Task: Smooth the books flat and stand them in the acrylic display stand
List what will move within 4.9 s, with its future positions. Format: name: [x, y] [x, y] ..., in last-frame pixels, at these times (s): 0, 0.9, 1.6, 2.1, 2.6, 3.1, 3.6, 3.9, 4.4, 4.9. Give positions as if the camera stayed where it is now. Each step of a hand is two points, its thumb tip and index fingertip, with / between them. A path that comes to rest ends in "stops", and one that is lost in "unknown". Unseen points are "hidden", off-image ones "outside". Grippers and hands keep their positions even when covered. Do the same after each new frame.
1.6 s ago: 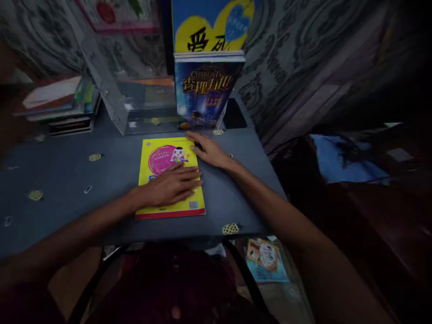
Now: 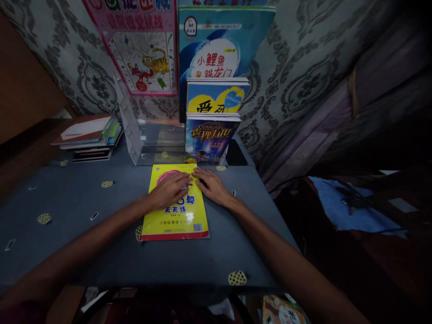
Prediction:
yellow workbook with red stripe: [175, 200] [175, 200] [175, 200] [175, 200] [175, 200] [175, 200] [172, 201] [174, 202] [165, 205] [166, 205]
left hand: [189, 190]/[194, 180] [188, 232]/[209, 239] [153, 173]/[162, 171] [149, 170]/[159, 163] [150, 171]/[159, 165] [150, 172]/[159, 168] [161, 179]/[163, 174] [160, 179]/[163, 175] [154, 180]/[153, 180] [181, 179]/[183, 175]
right hand: [196, 182]/[189, 173] [195, 181]/[194, 161] [192, 183]/[185, 178] [148, 196]/[141, 194] [135, 245]/[129, 226] [163, 241]/[159, 216] [191, 228]/[189, 208] [191, 230]/[189, 209] [180, 238]/[178, 215] [177, 245]/[174, 221]

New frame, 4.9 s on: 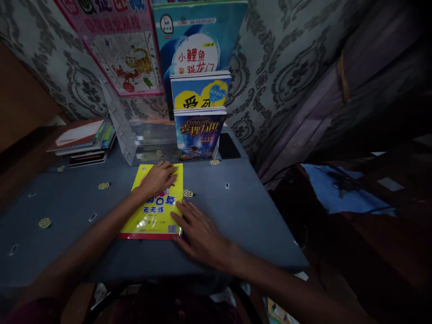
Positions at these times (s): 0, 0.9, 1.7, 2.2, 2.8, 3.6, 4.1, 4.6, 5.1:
yellow workbook with red stripe: [155, 198] [138, 205] [138, 203] [138, 204] [138, 204] [138, 205] [143, 202] [141, 199] [138, 199]
left hand: [176, 175]/[178, 172] [177, 191]/[177, 186] [173, 187]/[174, 190] [173, 186]/[176, 187] [173, 186]/[176, 188] [168, 187]/[173, 180] [164, 180]/[166, 171] [161, 177]/[163, 169] [162, 185]/[168, 180]
right hand: [173, 238]/[170, 215] [189, 177]/[181, 168] [191, 176]/[185, 166] [191, 176]/[184, 165] [190, 177]/[182, 165] [177, 194]/[175, 183] [171, 180]/[168, 170] [167, 178]/[164, 168] [167, 176]/[164, 167]

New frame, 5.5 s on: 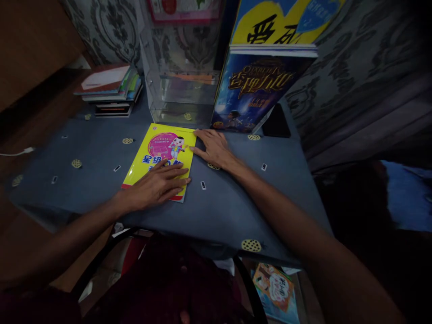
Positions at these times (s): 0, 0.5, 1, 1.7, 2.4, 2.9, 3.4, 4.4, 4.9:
yellow workbook with red stripe: [161, 160] [161, 160] [161, 160] [161, 160] [163, 160] [156, 158] [155, 155] [184, 145] [178, 167]
left hand: [181, 189]/[191, 183] [174, 205]/[185, 198] [175, 201]/[183, 196] [174, 204]/[183, 199] [143, 159]/[141, 149] [142, 164]/[144, 154] [120, 146]/[138, 143] [160, 164]/[165, 153] [161, 169]/[157, 154]
right hand: [188, 145]/[192, 134] [189, 149]/[189, 141] [188, 183]/[177, 176] [186, 199]/[173, 195] [181, 209]/[178, 209] [174, 225]/[173, 198] [198, 185]/[184, 180] [233, 66]/[218, 72] [203, 128]/[197, 130]

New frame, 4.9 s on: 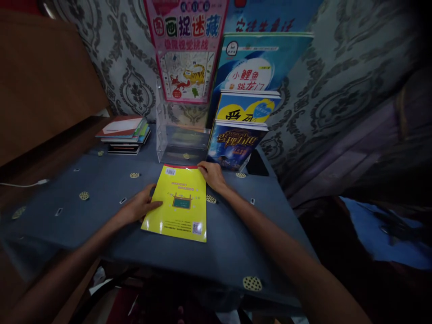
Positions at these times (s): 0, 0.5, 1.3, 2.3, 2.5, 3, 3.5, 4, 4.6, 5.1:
left hand: [165, 201]/[160, 188] [179, 191]/[181, 183] [195, 183]/[199, 174] [171, 176]/[174, 170] [171, 176]/[174, 170] [173, 175]/[177, 170] [193, 178]/[205, 173] [191, 183]/[206, 181] [190, 191]/[207, 191] [190, 204]/[207, 204]
right hand: [199, 167]/[194, 168] [199, 169]/[195, 168] [206, 173]/[201, 166] [199, 183]/[196, 174] [198, 183]/[199, 173] [209, 176]/[203, 166] [212, 177]/[202, 165] [208, 177]/[201, 167] [204, 179]/[202, 168] [201, 180]/[201, 168]

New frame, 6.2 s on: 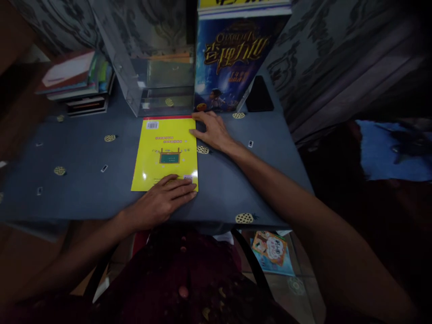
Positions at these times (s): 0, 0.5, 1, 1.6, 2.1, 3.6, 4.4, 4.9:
yellow workbook with red stripe: [166, 151] [166, 151] [166, 151] [166, 151] [166, 151] [164, 154] [170, 174] [171, 209]
left hand: [177, 201]/[200, 194] [150, 201]/[170, 192] [127, 200]/[142, 192] [126, 199]/[141, 192] [125, 197]/[140, 190] [130, 182]/[142, 185] [138, 166]/[152, 155] [139, 192]/[156, 180]
right hand: [187, 129]/[189, 116] [189, 131]/[188, 117] [190, 129]/[189, 119] [137, 188]/[129, 177] [146, 134]/[139, 126] [186, 177]/[179, 152] [187, 179]/[182, 156] [207, 219]/[185, 200]

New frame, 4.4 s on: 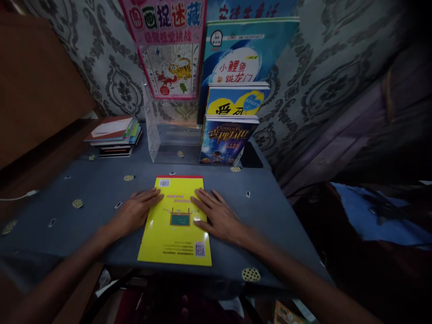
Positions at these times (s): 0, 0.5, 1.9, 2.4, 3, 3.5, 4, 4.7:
yellow workbook with red stripe: [177, 216] [175, 255] [184, 162] [179, 165] [165, 208] [164, 207] stops
left hand: [149, 205]/[163, 196] [146, 231]/[164, 221] [169, 149]/[176, 157] [152, 150]/[166, 155] [161, 185]/[159, 175] [180, 189]/[180, 186] [195, 196]/[190, 194] [192, 190]/[188, 196]
right hand: [192, 223]/[189, 199] [211, 273]/[189, 245] [201, 151]/[193, 158] [198, 161]/[197, 168] [188, 200]/[188, 209] [204, 179]/[203, 184] [214, 171]/[207, 168] [218, 168]/[210, 164]

